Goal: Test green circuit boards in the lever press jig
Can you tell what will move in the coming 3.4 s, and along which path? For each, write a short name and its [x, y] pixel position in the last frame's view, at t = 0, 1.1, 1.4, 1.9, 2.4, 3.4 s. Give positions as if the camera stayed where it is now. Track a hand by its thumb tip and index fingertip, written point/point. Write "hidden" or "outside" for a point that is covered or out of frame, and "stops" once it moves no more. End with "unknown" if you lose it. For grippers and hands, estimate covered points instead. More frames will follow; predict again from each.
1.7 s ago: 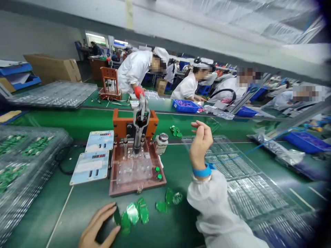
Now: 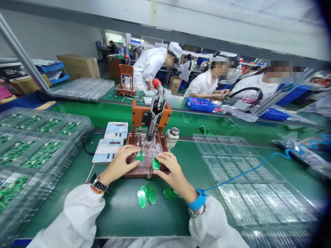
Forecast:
green circuit board: [156, 163] [154, 158] [154, 157] [152, 157] stops
left hand: [138, 160]/[142, 151] [138, 161]/[140, 147] [139, 161]/[140, 145] [139, 162]/[137, 143] [139, 163]/[132, 140] [141, 165]/[134, 142]
right hand: [154, 171]/[154, 158] [156, 157]/[151, 151] [151, 161]/[150, 151] [150, 165]/[150, 159] [151, 162]/[149, 159] [170, 132]/[167, 130]

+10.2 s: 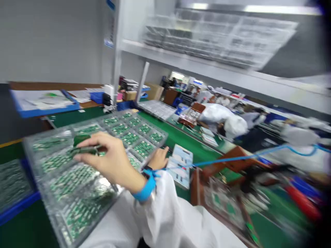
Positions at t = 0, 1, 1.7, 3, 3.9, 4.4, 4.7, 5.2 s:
red-handled press lever: [303, 203] [303, 203] [303, 203] [314, 210] [314, 211] outside [290, 147] [290, 147]
green circuit board: [231, 209] [231, 209] [231, 209] [231, 209] [231, 209] [231, 209] [231, 209] [237, 215]
bunch of green circuit boards: [84, 145] outside outside outside stops
right hand: [73, 154]/[76, 149] outside outside [327, 226]/[320, 202] [306, 216]/[316, 202] outside [310, 170]/[312, 167] [234, 217]/[229, 204]

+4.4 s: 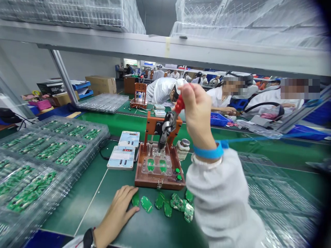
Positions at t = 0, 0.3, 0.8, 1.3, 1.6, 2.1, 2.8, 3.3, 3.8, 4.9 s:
red-handled press lever: [179, 105] [169, 98] stops
green circuit board: [151, 165] [151, 165] [151, 165] [151, 166] [157, 171] [170, 168] [187, 164] stops
green circuit board: [163, 166] [163, 166] [163, 167] hidden hidden hidden [191, 166] stops
green circuit board: [136, 199] [136, 199] [136, 199] [152, 204] [154, 202] [151, 202] [145, 192] [153, 162] [154, 164] [152, 165]
green circuit board: [146, 204] [146, 204] [146, 204] [146, 204] [146, 204] [146, 204] [146, 204] [150, 209] [164, 168] [164, 167]
left hand: [137, 206]/[140, 190] [142, 213]/[146, 196] [145, 204]/[145, 191] [148, 212]/[151, 197] [150, 210]/[152, 198] [143, 212]/[149, 198] [137, 203]/[143, 189] [150, 168]/[154, 158] stops
right hand: [179, 88]/[172, 94] [186, 110]/[188, 107] [160, 170]/[157, 162] [149, 170]/[146, 162] [157, 178]/[152, 168] [186, 167]/[186, 161] [170, 201]/[168, 197] [154, 206]/[148, 198] [171, 168]/[162, 166] [162, 172]/[160, 165]

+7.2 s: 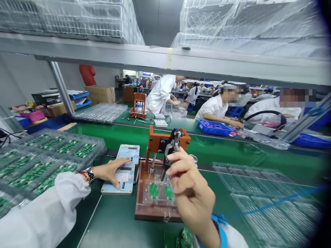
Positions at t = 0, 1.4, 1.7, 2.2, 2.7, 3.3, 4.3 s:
red-handled press lever: [175, 165] [178, 176] [179, 175] [176, 172] [174, 170] [169, 158] [167, 142]
right hand: [175, 180]/[177, 195] [175, 188]/[193, 198] [176, 188]/[193, 199] [177, 189]/[191, 198] [175, 188]/[189, 197] [174, 189]/[192, 199] outside/[175, 243]

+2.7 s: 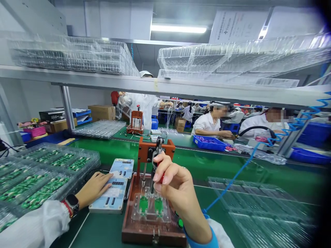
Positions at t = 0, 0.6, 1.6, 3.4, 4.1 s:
red-handled press lever: [162, 178] [158, 167] [157, 153] hidden [159, 122]
left hand: [110, 184]/[114, 176] [113, 204]/[121, 200] outside outside outside
right hand: [153, 183]/[163, 189] [152, 184]/[165, 190] outside unknown

